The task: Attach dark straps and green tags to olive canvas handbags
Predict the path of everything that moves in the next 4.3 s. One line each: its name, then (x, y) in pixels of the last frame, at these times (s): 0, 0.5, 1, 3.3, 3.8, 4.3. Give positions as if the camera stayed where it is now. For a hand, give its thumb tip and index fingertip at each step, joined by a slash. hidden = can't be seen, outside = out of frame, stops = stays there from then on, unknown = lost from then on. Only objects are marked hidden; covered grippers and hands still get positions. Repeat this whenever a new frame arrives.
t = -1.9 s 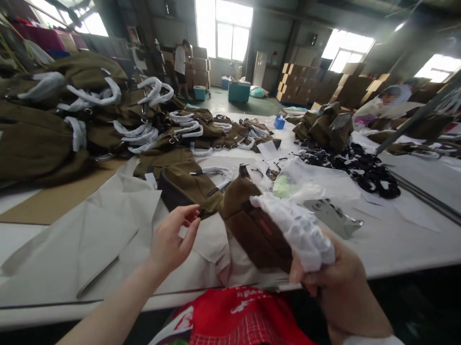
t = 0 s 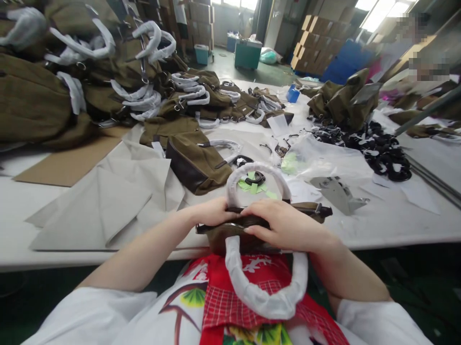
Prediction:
olive canvas handbag: (249, 233) (251, 232) (240, 219) hidden (236, 220) (225, 219)
left hand: (241, 215)/(245, 212) (245, 195)/(244, 190) (236, 194)/(235, 195) unknown
right hand: (249, 235)/(242, 225) (232, 218)/(232, 223) (251, 200)/(251, 202) (337, 169)/(326, 167) (235, 211)/(231, 217) unknown

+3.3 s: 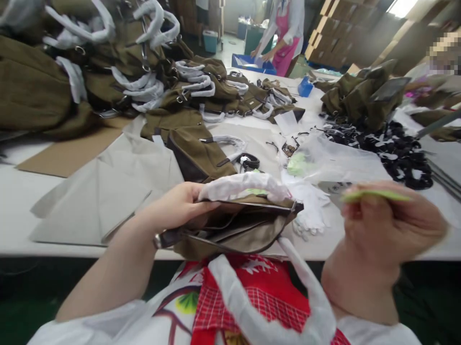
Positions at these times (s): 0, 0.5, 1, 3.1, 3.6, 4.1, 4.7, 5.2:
olive canvas handbag: hidden (236, 232) (230, 236) (238, 224) (233, 259) (228, 255) (232, 252) (234, 254)
right hand: (355, 183)/(341, 178) (234, 218)/(229, 224) unknown

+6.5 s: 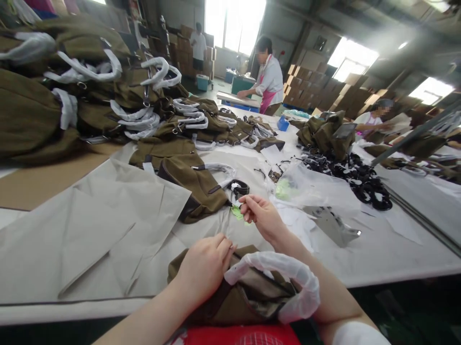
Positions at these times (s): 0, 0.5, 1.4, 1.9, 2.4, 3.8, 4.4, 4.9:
olive canvas handbag: (234, 292) (213, 298) (219, 298) (222, 293) (230, 283) (243, 278) (238, 283) (234, 283)
coiled black strap: (239, 199) (239, 199) (239, 199) (239, 199) (239, 199) (219, 178) (208, 174) (212, 212)
left hand: (232, 247)/(230, 255) (219, 242)/(230, 260) (219, 252)/(232, 256) (219, 248)/(231, 253) (216, 230)/(214, 247) (222, 169)/(224, 178) (186, 160)/(202, 174) (200, 196)/(209, 208)
right hand: (246, 196)/(240, 201) (232, 261)/(240, 276) (233, 260)/(245, 271) (230, 256)/(240, 269) (226, 249)/(217, 248) (254, 240)/(253, 248) (248, 243)/(246, 251) (246, 243)/(245, 248)

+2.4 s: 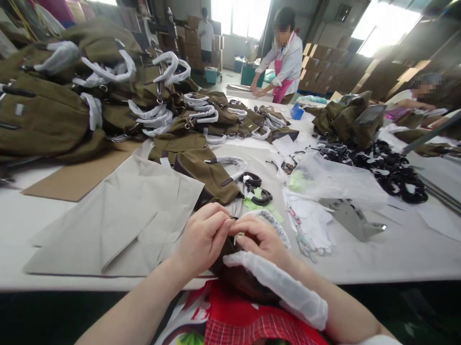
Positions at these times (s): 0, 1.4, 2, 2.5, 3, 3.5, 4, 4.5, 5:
olive canvas handbag: (245, 268) (257, 265) (252, 269) (249, 269) (243, 261) (248, 260) (235, 272) (225, 279) (220, 281)
coiled black strap: (260, 196) (232, 170) (222, 166) (225, 204) (225, 214) stops
left hand: (230, 219)/(229, 235) (234, 160)/(236, 170) (199, 152)/(215, 165) (214, 188)/(223, 199) (198, 232)/(200, 229) (217, 224)/(216, 223) (215, 220)/(218, 217) (207, 232)/(211, 218) (209, 228)/(211, 223)
right hand: (240, 237)/(231, 236) (267, 230)/(266, 238) (262, 233)/(260, 240) (259, 232)/(259, 238) (253, 229)/(255, 236) (257, 227)/(255, 235) (229, 237)/(233, 247) (217, 239)/(222, 245) (210, 233)/(215, 240)

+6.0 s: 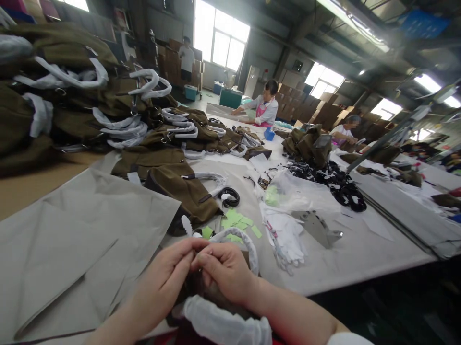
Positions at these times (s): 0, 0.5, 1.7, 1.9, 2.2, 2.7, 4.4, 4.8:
olive canvas handbag: (212, 292) (206, 302) (209, 271) (209, 274) (212, 291) (215, 296) (201, 244) (202, 243)
left hand: (195, 251)/(206, 244) (196, 252)/(194, 260) (207, 256)/(204, 274) (206, 256)/(204, 273) (203, 254)/(204, 267) (185, 250)/(188, 256) (205, 251)/(205, 224) (206, 248)/(204, 224)
right hand: (199, 255)/(193, 272) (212, 262)/(211, 243) (212, 263)/(218, 275) (211, 262)/(218, 273) (212, 262)/(219, 277) (265, 279)/(261, 264) (259, 182)/(261, 180) (266, 173)/(267, 174)

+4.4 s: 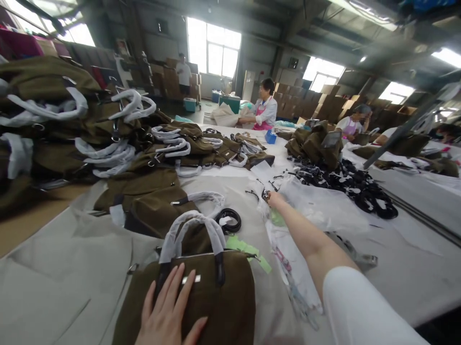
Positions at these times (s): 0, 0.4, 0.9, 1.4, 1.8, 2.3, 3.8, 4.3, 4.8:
olive canvas handbag: (191, 302) (193, 300) (183, 330) outside stops
braided charm with metal ring: (265, 196) (270, 192) (251, 269) (246, 309) (241, 332) (245, 323) outside outside outside
left hand: (197, 310)/(195, 272) (199, 305)/(194, 272) (234, 339)/(222, 278) outside/(237, 344) outside/(226, 334) outside outside outside (237, 327)/(229, 327)
right hand: (264, 197)/(266, 194) (270, 186)/(272, 188) (254, 257)/(249, 266) (251, 293)/(243, 300) (252, 331)/(250, 321) (257, 304)/(253, 298) (250, 339)/outside (249, 337)/(237, 328) (242, 329)/(241, 336)

